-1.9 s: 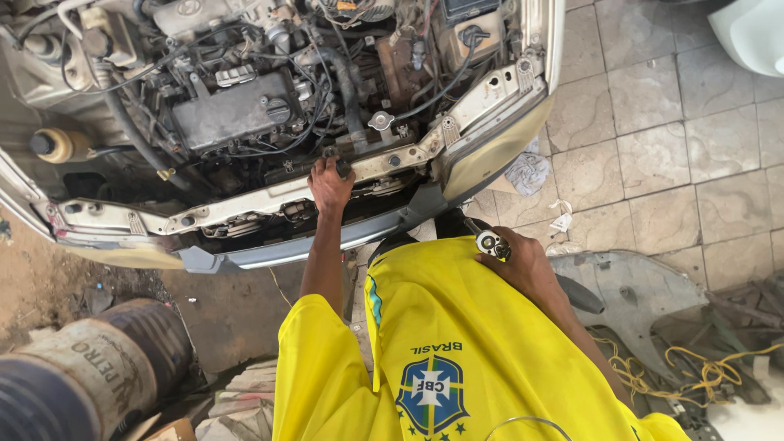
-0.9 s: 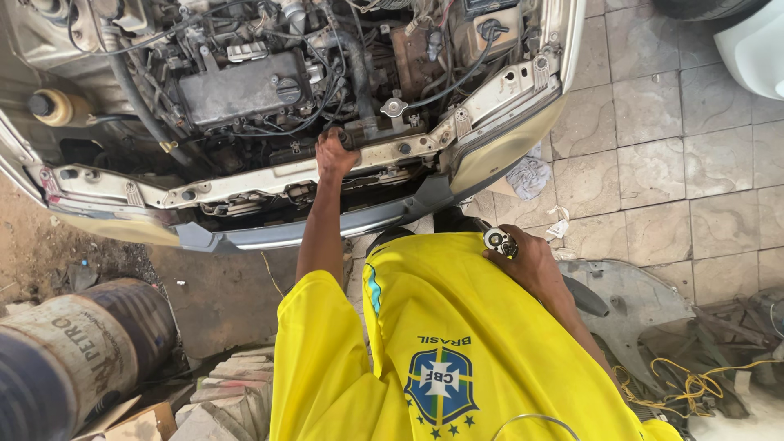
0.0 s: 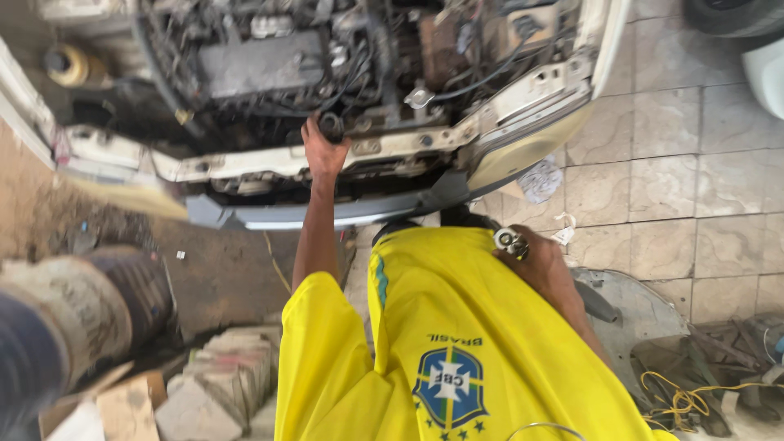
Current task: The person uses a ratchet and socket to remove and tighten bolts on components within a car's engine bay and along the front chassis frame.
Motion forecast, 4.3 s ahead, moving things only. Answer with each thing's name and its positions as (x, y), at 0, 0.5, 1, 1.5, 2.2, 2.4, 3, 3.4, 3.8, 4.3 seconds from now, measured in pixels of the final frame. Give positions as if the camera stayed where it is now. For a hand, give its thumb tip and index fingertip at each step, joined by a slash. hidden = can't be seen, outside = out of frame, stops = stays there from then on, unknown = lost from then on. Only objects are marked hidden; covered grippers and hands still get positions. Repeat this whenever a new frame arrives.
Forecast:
chrome ratchet wrench with extension and black grip: (511, 243) (498, 240) (489, 241) (491, 247) (515, 170) (503, 150) (489, 136) (490, 103) (514, 128) (544, 130)
dark metal mount bracket: (331, 126) (314, 145) stops
left hand: (346, 138)/(317, 111) (330, 154)/(303, 135) (329, 159)/(295, 130) (316, 159)/(287, 142) (446, 159)/(452, 132) (446, 140)/(459, 126) (445, 137)/(456, 123) (472, 134)/(467, 128) (479, 124)/(479, 121) (478, 126)/(475, 117)
right hand: (497, 253)/(511, 228) (483, 251)/(495, 229) (473, 255)/(485, 233) (477, 259)/(489, 233) (493, 181)/(505, 162) (481, 162)/(493, 149) (454, 127)/(483, 111) (492, 130)/(483, 94) (513, 170)/(529, 152) (575, 162)/(578, 172)

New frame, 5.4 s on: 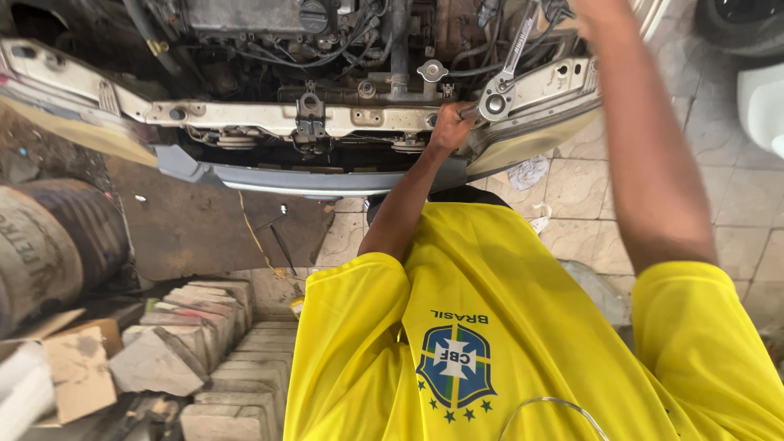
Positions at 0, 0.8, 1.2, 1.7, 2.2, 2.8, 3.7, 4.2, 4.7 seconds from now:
chrome ratchet wrench with extension and black grip: (511, 64) (507, 72) (486, 106) (491, 103) (514, 165) (530, 157) (695, 255) (674, 256) (700, 179)
left hand: (478, 115)/(480, 108) (478, 111)/(482, 105) (483, 111)/(481, 110) (476, 110)/(471, 108) (489, 106)/(477, 117) (487, 75)/(479, 92) (450, 117)/(455, 110) stops

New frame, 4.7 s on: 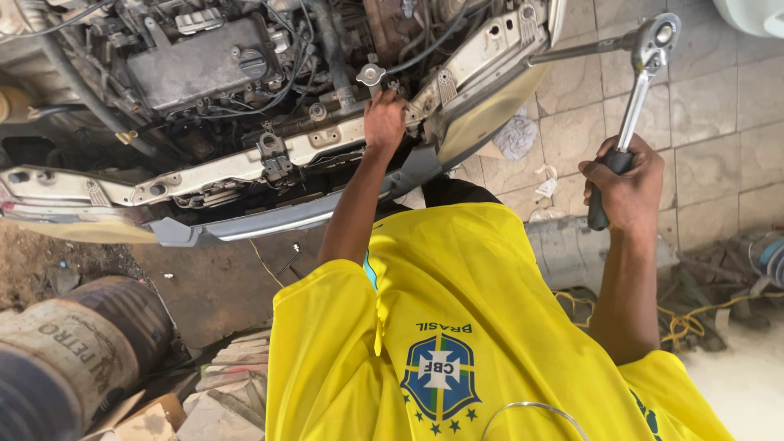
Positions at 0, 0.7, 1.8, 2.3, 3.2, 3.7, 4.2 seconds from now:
chrome ratchet wrench with extension and black grip: (639, 92) (657, 9) outside outside outside outside outside
left hand: (405, 114)/(405, 106) (405, 112)/(405, 106) (408, 110)/(407, 102) (425, 97)/(415, 73) outside outside/(538, 2) outside
right hand: (584, 163)/(599, 156) (611, 85)/(626, 75) (640, 53)/(643, 48) (645, 46)/(650, 43) outside outside outside

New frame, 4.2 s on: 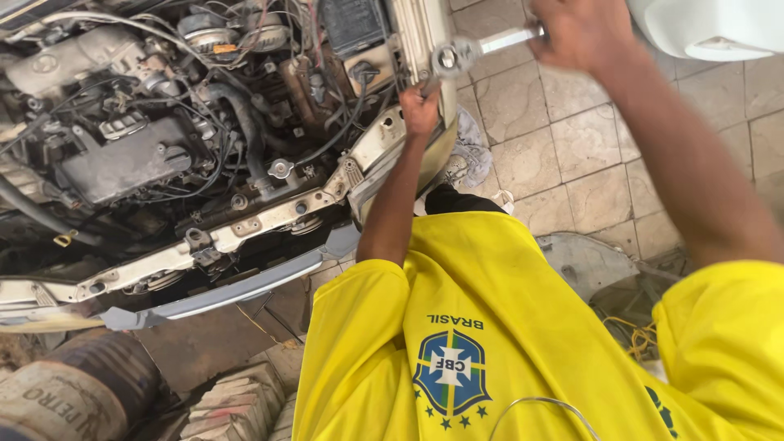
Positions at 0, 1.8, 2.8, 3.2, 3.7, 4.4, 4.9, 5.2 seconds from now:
chrome ratchet wrench with extension and black grip: (492, 43) hidden (428, 76) (452, 125) (429, 53) (463, 111) (375, 44) (405, 131)
left hand: (438, 88)/(440, 88) (438, 98)/(430, 90) (470, 112)/(465, 102) (443, 76)/(430, 70) (452, 86)/(446, 81) (429, 86)/(425, 79) (458, 92)/(454, 83) (443, 83)/(439, 78)
right hand: (535, 46)/(554, 31) (316, 109)/(287, 92) unknown

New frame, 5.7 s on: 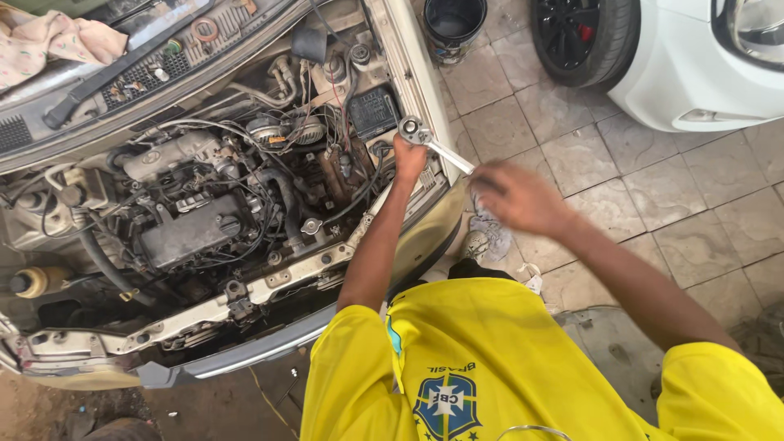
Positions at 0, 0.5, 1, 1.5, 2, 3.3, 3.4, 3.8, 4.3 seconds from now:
chrome ratchet wrench with extension and black grip: (446, 153) (454, 96) (419, 167) (469, 150) (418, 116) (433, 144) (433, 144) (444, 168) (442, 112)
left hand: (430, 136)/(428, 133) (451, 142)/(449, 146) (442, 151)/(440, 146) (442, 152)/(442, 144) (454, 158)/(455, 150) (450, 157)/(449, 155) (449, 157)/(448, 155) (438, 157)/(435, 143) (448, 158)/(446, 156)
right hand: (480, 204)/(473, 182) (459, 59)/(487, 22) (409, 227)/(375, 228) (526, 163)/(515, 143) (366, 85)/(371, 54) (361, 124)/(343, 106) (354, 146)/(327, 123) (489, 236)/(477, 212) (447, 45)/(447, 44)

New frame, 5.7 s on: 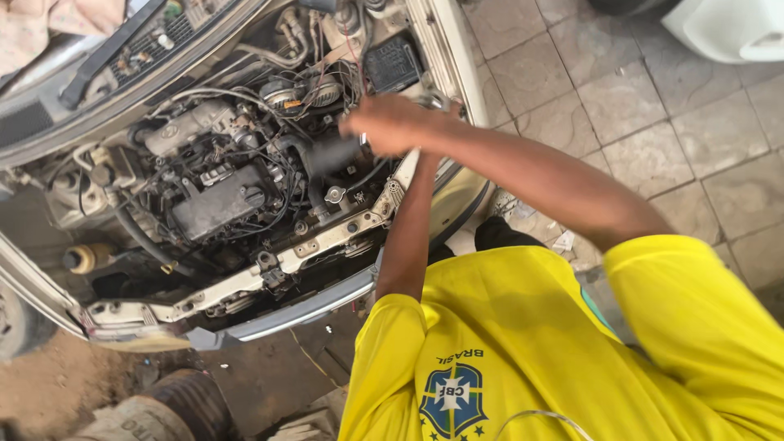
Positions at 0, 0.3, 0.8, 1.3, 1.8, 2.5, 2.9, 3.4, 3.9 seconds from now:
chrome ratchet wrench with extension and black grip: (398, 120) (416, 142) (508, 126) (516, 145) (589, 147) (605, 208) (600, 215) (597, 217) (595, 210)
left hand: (451, 111)/(449, 107) (439, 116)/(439, 113) (456, 134)/(458, 109) (451, 137)/(450, 120) (451, 134)/(449, 119) (450, 132)/(440, 122) (451, 131)/(441, 126) (448, 136)/(441, 127) (432, 82)/(431, 74)
right hand: (381, 134)/(346, 130) (451, 191)/(438, 186) (508, 152)/(518, 149) (512, 169)/(520, 169) (571, 175)/(573, 179) (590, 230)/(592, 232) (588, 234)/(589, 236) (588, 235)/(589, 237) (586, 229)/(590, 231)

